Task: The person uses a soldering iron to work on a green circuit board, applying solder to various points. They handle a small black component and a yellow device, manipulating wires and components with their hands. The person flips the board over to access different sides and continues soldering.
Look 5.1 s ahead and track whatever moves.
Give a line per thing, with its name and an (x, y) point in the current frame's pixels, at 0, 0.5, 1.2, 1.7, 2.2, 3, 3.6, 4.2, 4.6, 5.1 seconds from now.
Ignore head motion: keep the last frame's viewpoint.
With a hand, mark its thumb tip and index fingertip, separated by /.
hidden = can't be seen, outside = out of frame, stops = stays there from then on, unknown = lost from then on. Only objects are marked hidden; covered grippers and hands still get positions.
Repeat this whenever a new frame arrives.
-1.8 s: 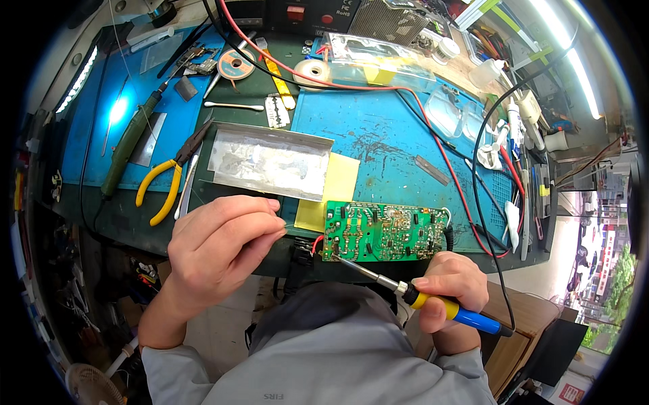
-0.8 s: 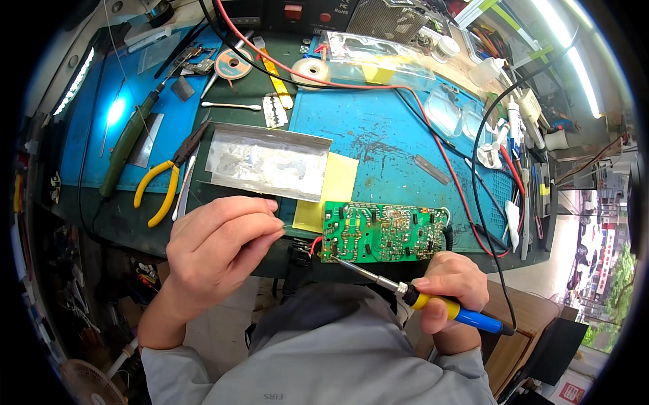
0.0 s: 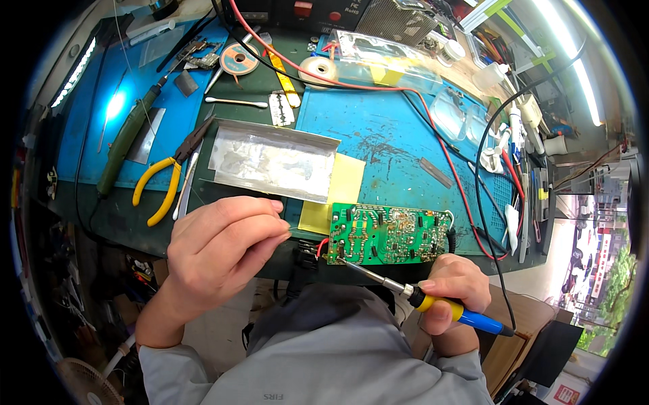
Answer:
blue and yellow soldering iron: (427, 302) (427, 302) (459, 251) (460, 229) (505, 277) (492, 315) (483, 344) (475, 342) (478, 268) (446, 246)
green circuit board with attached cables: (389, 235) (389, 235) (389, 235) (402, 261) (443, 278) (442, 272) (446, 284) (444, 282) (400, 264) (375, 254)
thin piece of solder wire: (304, 242) (304, 242) (260, 211) (232, 189) stops
left hand: (279, 229)/(277, 222) (281, 230)/(279, 223) (255, 224)/(266, 207) (325, 288)/(316, 255) (376, 320)/(385, 322) (386, 325)/(387, 325) (381, 326)/(379, 328) (381, 316)/(373, 314) (359, 295)/(363, 273) (339, 278)/(341, 258)
right hand: (426, 306)/(424, 286) (425, 303)/(424, 286) (394, 285)/(425, 242) (393, 285)/(427, 236) (419, 304)/(479, 293) (419, 308)/(459, 327) (434, 352)/(451, 345) (425, 336)/(450, 319) (413, 289)/(445, 281) (415, 278)/(429, 264)

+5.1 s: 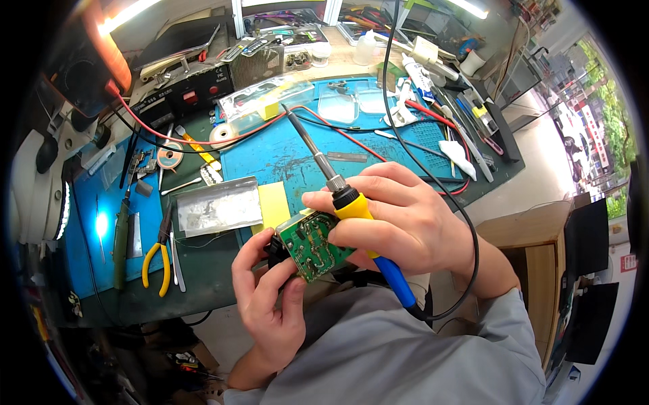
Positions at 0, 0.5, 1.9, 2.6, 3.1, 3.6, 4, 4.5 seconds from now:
blue and yellow soldering iron: (353, 209) (334, 193) (414, 165) (410, 163) (390, 168) (411, 231) (443, 263) (436, 255)
green circuit board with attached cables: (318, 243) (317, 244) (380, 200) (382, 202) (360, 206) (327, 225) (336, 231) (338, 227)
left hand: (302, 274)/(296, 259) (296, 271)/(294, 261) (382, 237)/(385, 218) (383, 235)/(383, 218) (359, 236)/(360, 230) (325, 276)/(320, 279) (334, 282)/(327, 282) (329, 280)/(331, 277)
right hand: (351, 245)/(335, 228) (350, 253)/(326, 218) (395, 217)/(401, 190) (399, 216)/(402, 190) (379, 223)/(381, 197) (403, 286)/(386, 251) (467, 268)/(427, 255) (435, 254)/(431, 244)

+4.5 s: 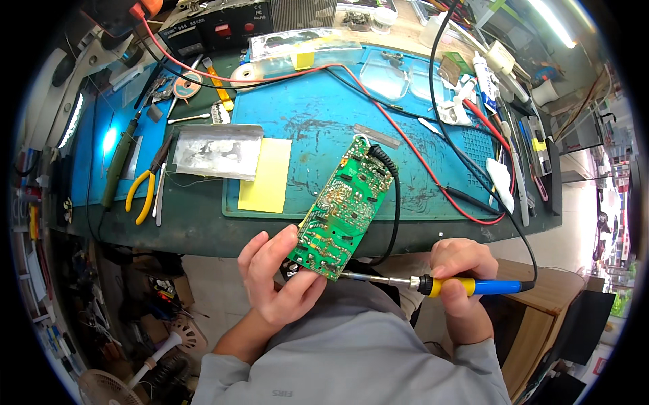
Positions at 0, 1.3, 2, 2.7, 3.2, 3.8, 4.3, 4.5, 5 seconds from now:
blue and yellow soldering iron: (436, 287) (437, 271) (434, 272) (437, 271) (435, 269) (434, 266) (435, 263) stops
left hand: (314, 265)/(314, 264) (324, 266)/(321, 272) stops
right hand: (435, 285)/(436, 272) (445, 260)/(433, 258) (440, 264)/(434, 258) (442, 265)/(434, 257) (442, 263)/(432, 256) (436, 261)/(431, 253) (437, 253)/(432, 250) stops

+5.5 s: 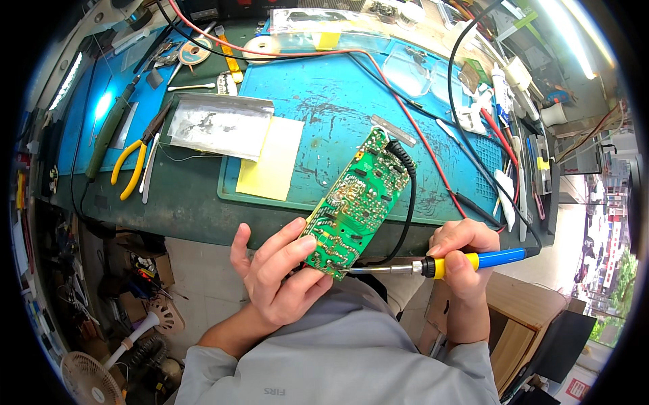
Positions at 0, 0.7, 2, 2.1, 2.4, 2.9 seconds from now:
blue and yellow soldering iron: (439, 267) (439, 269) (422, 313) stops
right hand: (442, 257)/(436, 253) (445, 257)/(437, 254) (431, 312)/(424, 298) (430, 312)/(424, 298) (429, 308)/(424, 297) (425, 307)/(423, 299)

